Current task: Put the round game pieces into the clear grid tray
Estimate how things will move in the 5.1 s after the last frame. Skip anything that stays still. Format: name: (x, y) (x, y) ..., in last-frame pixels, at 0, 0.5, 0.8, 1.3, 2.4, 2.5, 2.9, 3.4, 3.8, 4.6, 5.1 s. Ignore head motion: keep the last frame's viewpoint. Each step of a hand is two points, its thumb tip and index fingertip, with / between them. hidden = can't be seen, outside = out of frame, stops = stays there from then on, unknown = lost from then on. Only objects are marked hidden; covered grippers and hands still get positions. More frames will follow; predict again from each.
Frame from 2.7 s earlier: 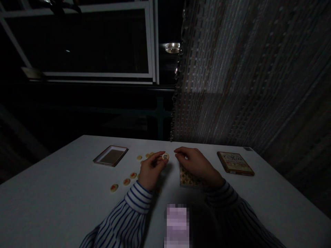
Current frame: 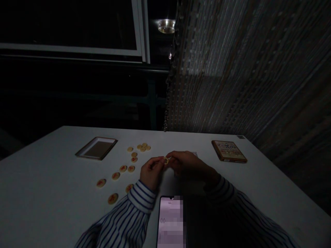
round wooden game piece with black character: (167, 161) (167, 159) (169, 157) (185, 149) (193, 154) hidden hidden hidden hidden hidden hidden
left hand: (166, 160)/(165, 158) (166, 159)/(166, 157) (167, 161)/(167, 157) (172, 169)/(174, 164) (173, 172)/(176, 168) stops
right hand: (170, 164)/(166, 160) (168, 164)/(166, 157) (171, 162)/(168, 155) (186, 153)/(184, 147) (196, 156)/(195, 154) stops

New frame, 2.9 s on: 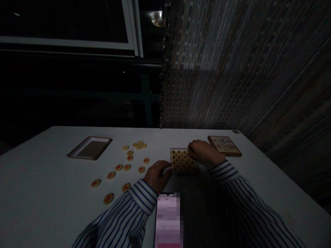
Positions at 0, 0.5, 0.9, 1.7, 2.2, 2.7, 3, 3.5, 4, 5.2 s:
right hand: (192, 151)/(191, 150) (191, 151)/(191, 150) (193, 152)/(192, 150) (191, 151)/(192, 150) (191, 151)/(192, 151) (192, 151)/(191, 151) (194, 151)/(191, 150) (193, 151)/(192, 151) (193, 151)/(192, 151) (197, 173)/(193, 156)

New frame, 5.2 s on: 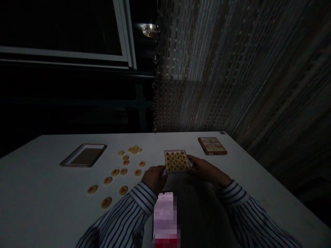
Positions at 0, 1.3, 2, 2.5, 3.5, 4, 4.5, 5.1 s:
round wooden game piece with red character: hidden hidden (145, 183) (145, 183) (145, 182) (146, 175) (148, 169) (153, 166)
clear grid tray with game pieces: (177, 161) (171, 161) stops
left hand: (165, 176)/(167, 168) (161, 173)/(161, 167) (138, 152)/(138, 150) (147, 172)/(145, 166) (146, 187)/(147, 178) (149, 178)/(149, 170) (150, 173)/(149, 167) (155, 169)/(154, 162)
right hand: (189, 171)/(186, 157) (182, 173)/(179, 158) (186, 170)/(187, 155) (184, 162)/(182, 154) (184, 166)/(181, 160) stops

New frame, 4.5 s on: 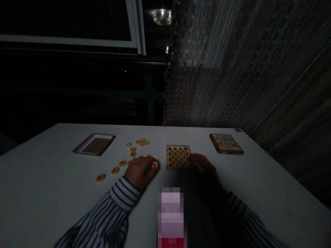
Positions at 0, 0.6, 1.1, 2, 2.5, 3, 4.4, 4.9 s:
round wooden game piece with red character: (155, 164) (160, 161) (172, 151) (173, 158) (174, 159) (175, 157) (184, 152) (189, 156)
left hand: (156, 168)/(156, 161) (162, 164)/(161, 156) (172, 155)/(172, 148) (173, 161)/(172, 154) (174, 163)/(174, 157) (174, 160)/(173, 156) (167, 160)/(167, 156) (167, 162)/(167, 157)
right hand: (193, 165)/(190, 158) (192, 165)/(189, 158) (194, 163)/(190, 158) (178, 155)/(175, 156) (176, 159)/(175, 158) (177, 157)/(174, 155) (186, 157)/(184, 151) (191, 161)/(188, 157)

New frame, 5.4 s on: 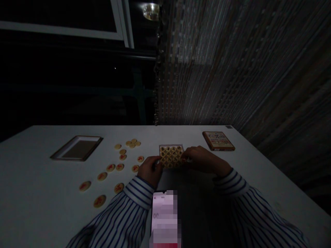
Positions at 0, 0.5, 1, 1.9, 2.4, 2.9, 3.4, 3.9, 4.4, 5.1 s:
left hand: (160, 163)/(161, 158) (160, 163)/(161, 158) (160, 163)/(162, 159) (161, 163)/(162, 160) (160, 164)/(162, 160) (160, 163)/(162, 160) (161, 163)/(162, 160) (161, 163)/(162, 160) (162, 162)/(164, 162) (139, 162)/(133, 159)
right hand: (186, 164)/(184, 161) (186, 165)/(184, 162) (186, 165)/(184, 161) (186, 165)/(185, 163) (186, 165)/(184, 164) (187, 166)/(184, 164) (190, 159)/(184, 156) (191, 158)/(185, 156) (189, 156)/(185, 155) (182, 148)/(179, 146)

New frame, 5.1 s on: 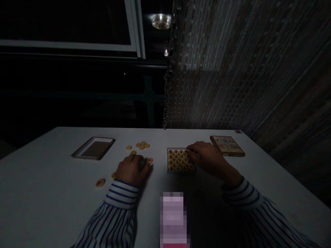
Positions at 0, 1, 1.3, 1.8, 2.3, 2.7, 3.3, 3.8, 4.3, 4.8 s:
round wooden game piece with red character: hidden (146, 169) (151, 163) (160, 165) (166, 167) (166, 166) (166, 162) stops
left hand: (149, 163)/(143, 161) (147, 170)/(144, 169) (153, 164)/(150, 161) (162, 167)/(159, 163) (167, 169)/(165, 163) (168, 170)/(166, 163) (167, 166)/(164, 160) stops
right hand: (190, 152)/(187, 150) (172, 165)/(172, 164) (174, 161)/(173, 160) (178, 156)/(177, 153) (175, 161)/(173, 163) (169, 164)/(167, 164) (168, 161)/(166, 160) stops

